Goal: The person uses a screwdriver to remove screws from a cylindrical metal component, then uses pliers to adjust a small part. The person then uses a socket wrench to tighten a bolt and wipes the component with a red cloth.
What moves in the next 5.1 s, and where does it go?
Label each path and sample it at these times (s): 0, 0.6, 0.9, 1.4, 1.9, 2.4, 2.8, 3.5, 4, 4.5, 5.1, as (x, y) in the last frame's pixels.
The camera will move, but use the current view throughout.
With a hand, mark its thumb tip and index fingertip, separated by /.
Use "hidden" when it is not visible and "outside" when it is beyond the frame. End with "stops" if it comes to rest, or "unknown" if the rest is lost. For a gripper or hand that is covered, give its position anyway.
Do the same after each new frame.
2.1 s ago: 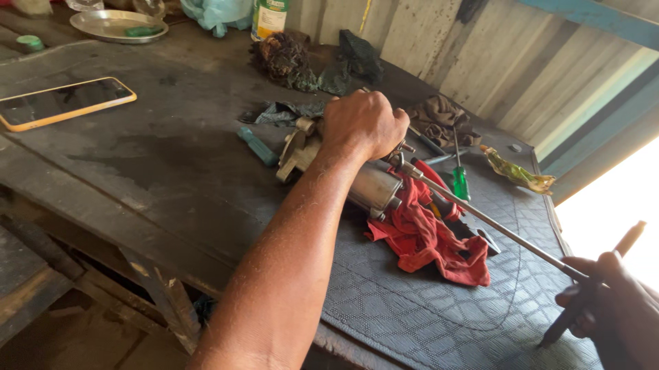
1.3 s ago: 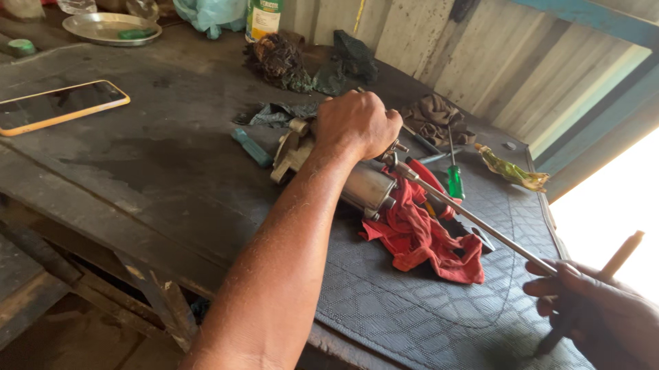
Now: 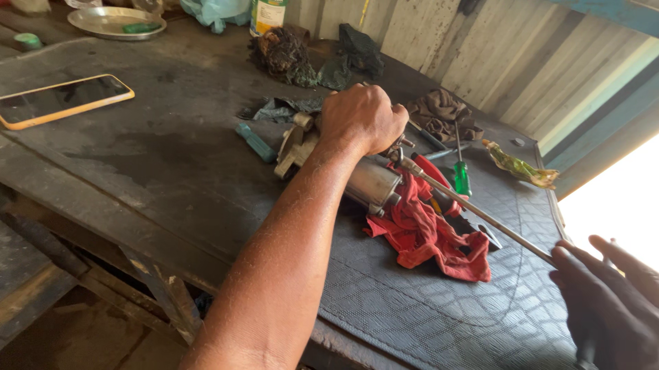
cylindrical metal starter motor: (360, 174) (361, 173) (363, 174) (359, 180) (359, 179) (360, 177) (360, 178) (358, 178) (346, 169) (345, 174) (345, 176)
T-handle socket wrench: (499, 226) (503, 219) (504, 219) (505, 232) (499, 236) (496, 232) (494, 224) (498, 206) (491, 200) (481, 197) (483, 201)
left hand: (395, 106)/(376, 120) (399, 106)/(379, 122) (401, 105)/(380, 122) (397, 110)/(378, 123) (397, 110)/(379, 123) (396, 112)/(378, 124) (397, 111)/(378, 126) (400, 107)/(377, 120) (398, 109)/(369, 119) (395, 124)/(364, 122) (398, 123)/(368, 126)
right hand: (547, 273)/(554, 253) (594, 241)/(567, 246) (583, 234)/(563, 240) (561, 273)/(556, 275) (552, 284)/(560, 268) (540, 274)/(549, 259) (559, 258)/(559, 259) (588, 223)/(578, 237) (552, 214)/(540, 218) (550, 203)/(531, 225) (531, 231)/(530, 222)

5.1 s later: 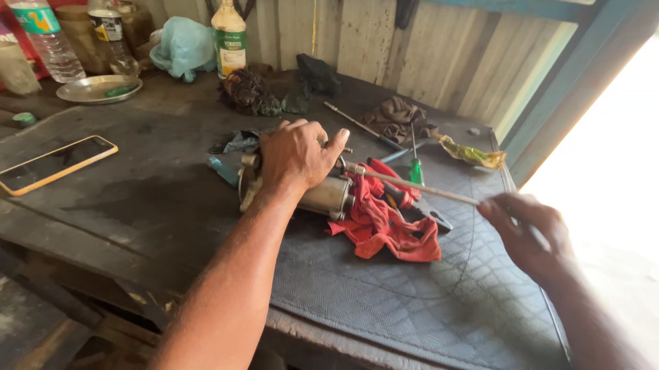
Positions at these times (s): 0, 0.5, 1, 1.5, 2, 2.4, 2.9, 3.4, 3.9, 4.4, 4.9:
cylindrical metal starter motor: (312, 189) (314, 197) (318, 196) (313, 192) (325, 198) (331, 198) (320, 203) (327, 196) (329, 198) (331, 200) (325, 198)
T-handle socket wrench: (432, 191) (462, 132) (395, 143) stops
red cloth: (383, 224) (383, 224) (369, 215) (373, 198) (367, 224) (379, 195) (354, 169) (390, 190) (372, 236) (373, 236) (378, 229)
left hand: (348, 135)/(325, 142) (356, 138)/(341, 147) (341, 132)/(339, 153) (333, 121)/(329, 150) (369, 133)/(363, 150) (373, 132)/(365, 147) (362, 126)/(355, 150) (358, 128)/(356, 152) (367, 131)/(361, 155) (370, 133)/(363, 154) (360, 132)/(356, 155)
right hand: (487, 210)/(487, 203) (486, 179)/(496, 181) (370, 245)/(387, 232) (391, 182)/(385, 167) (379, 225)/(377, 218) (400, 177)/(396, 151) (346, 228)/(332, 193) (408, 174)/(408, 169) (368, 183)/(386, 182) (374, 173)/(367, 185) (395, 179)/(381, 182)

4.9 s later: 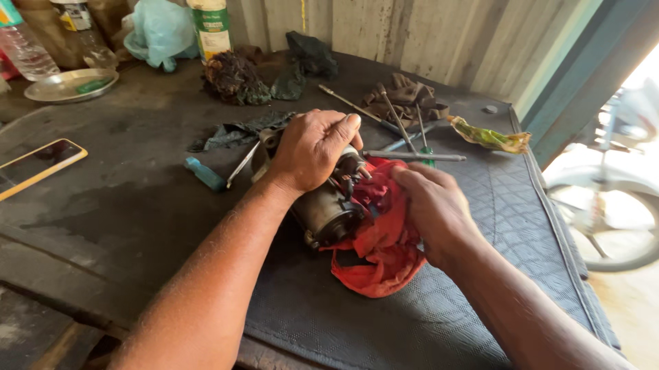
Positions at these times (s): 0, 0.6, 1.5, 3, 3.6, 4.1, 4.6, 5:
cylindrical metal starter motor: (319, 195) (323, 198) (327, 196) (304, 198) (308, 195) (315, 195) (315, 180) (305, 166)
red cloth: (381, 231) (374, 255) (377, 247) (369, 280) (343, 226) (373, 228) (373, 213) (334, 219)
left hand: (356, 117)/(354, 143) (360, 117)/(354, 141) (363, 116)/(358, 142) (366, 117)/(364, 142) (352, 124)/(349, 134) (346, 110)/(352, 109) (295, 87)/(298, 112) (303, 91)/(295, 117)
right hand: (400, 169)/(385, 173) (363, 171)/(384, 177) (363, 173)/(387, 181) (298, 244)/(295, 169) (348, 221)/(334, 208) (355, 152)/(345, 138) (361, 166)/(361, 149) (346, 182)/(339, 183)

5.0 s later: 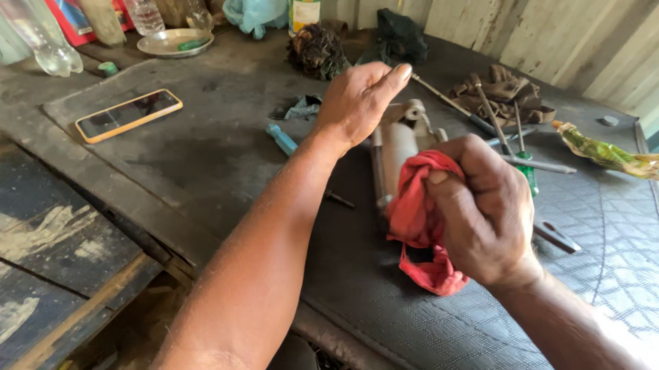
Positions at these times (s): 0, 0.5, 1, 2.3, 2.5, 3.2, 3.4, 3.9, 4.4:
cylindrical metal starter motor: (399, 149) (425, 135) (409, 146) (423, 161) (417, 135) (416, 138) (427, 155) (430, 160) (460, 152)
red cloth: (420, 211) (401, 181) (367, 182) (467, 221) (456, 217) (527, 257) (552, 262) (521, 158) (478, 214)
left hand: (405, 70)/(384, 97) (421, 67)/(411, 95) (406, 79)/(392, 101) (413, 100)/(408, 98) (391, 89)/(386, 90) (391, 93)/(382, 92) (412, 96)/(400, 97) (404, 84)/(396, 111) (409, 90)/(405, 110)
right hand: (444, 174)/(432, 174) (382, 200)/(403, 134) (370, 225)/(373, 179) (512, 143)/(512, 123) (498, 165)/(490, 154) (462, 229)/(468, 192) (512, 226)/(504, 190) (547, 116)/(549, 83) (378, 188)/(385, 142)

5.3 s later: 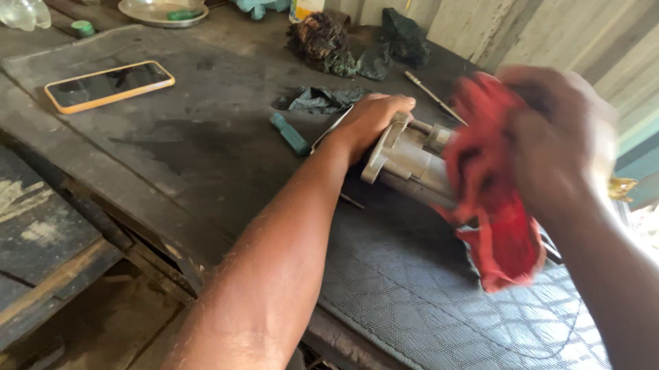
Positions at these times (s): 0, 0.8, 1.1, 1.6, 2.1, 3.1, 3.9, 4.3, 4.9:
cylindrical metal starter motor: (417, 162) (397, 162) (406, 158) (426, 147) (443, 164) (440, 164) (418, 166) stops
red cloth: (489, 180) (436, 171) (456, 214) (383, 195) (481, 245) (547, 206) (509, 213) (500, 211) (503, 212)
small metal bolt: (351, 200) (351, 200) (351, 200) (351, 200) (351, 200) (351, 200) (351, 200) (358, 192) (321, 121)
blue-handled screwdriver: (289, 135) (289, 135) (289, 135) (289, 135) (289, 135) (289, 135) (289, 135) (289, 135) (268, 85)
slim silver spanner: (332, 128) (332, 128) (332, 128) (332, 128) (332, 128) (332, 128) (332, 128) (332, 128) (328, 106)
left hand: (407, 101)/(406, 122) (404, 85)/(414, 109) (408, 87)/(407, 117) (412, 91)/(403, 119) (427, 101)/(418, 123) (418, 102)/(415, 119) (371, 81)/(370, 102) (328, 191)/(331, 171) (301, 122)/(299, 111)
right hand: (505, 131)/(492, 107) (432, 168)/(434, 158) (484, 235)/(487, 212) (415, 221)/(395, 187) (535, 271)/(508, 241) (602, 206)/(594, 193) (547, 183)/(545, 160) (540, 182)/(534, 164) (549, 187)/(552, 156)

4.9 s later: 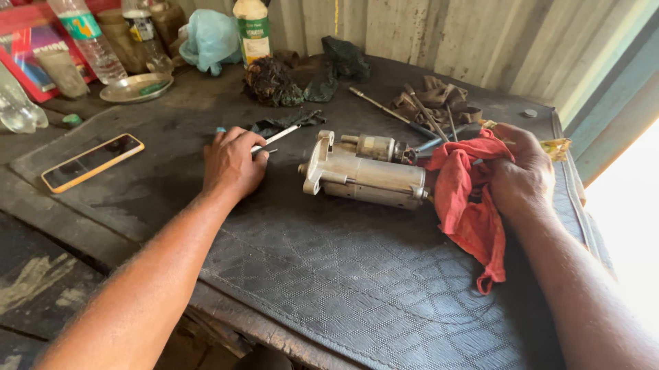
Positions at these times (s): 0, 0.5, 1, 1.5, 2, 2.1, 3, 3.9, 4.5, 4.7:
cylindrical metal starter motor: (366, 171) (366, 171) (372, 193) (369, 210) (366, 217) (371, 216) (346, 235) (366, 188) (350, 184) (384, 193)
red cloth: (466, 195) (472, 195) (469, 191) (467, 190) (470, 190) (483, 189) (459, 209) (429, 232) stops
slim silver spanner: (276, 137) (272, 141) (267, 146) stops
left hand: (264, 155)/(261, 146) (394, 126)/(373, 128) (379, 215)/(379, 146) (362, 235)/(377, 186) (326, 259)/(347, 220) (331, 259)/(332, 201) (312, 155)/(342, 148) (320, 155)/(344, 151) (325, 155)/(348, 164) (323, 153)/(348, 162)
right hand: (500, 162)/(497, 132) (520, 160)/(508, 146) (522, 157)/(511, 138) (518, 157)/(508, 139) (530, 154)/(519, 136) (546, 147)/(537, 127) (343, 206)/(329, 154) (339, 265)/(325, 214) (356, 241)/(331, 186) (342, 274)/(321, 196)

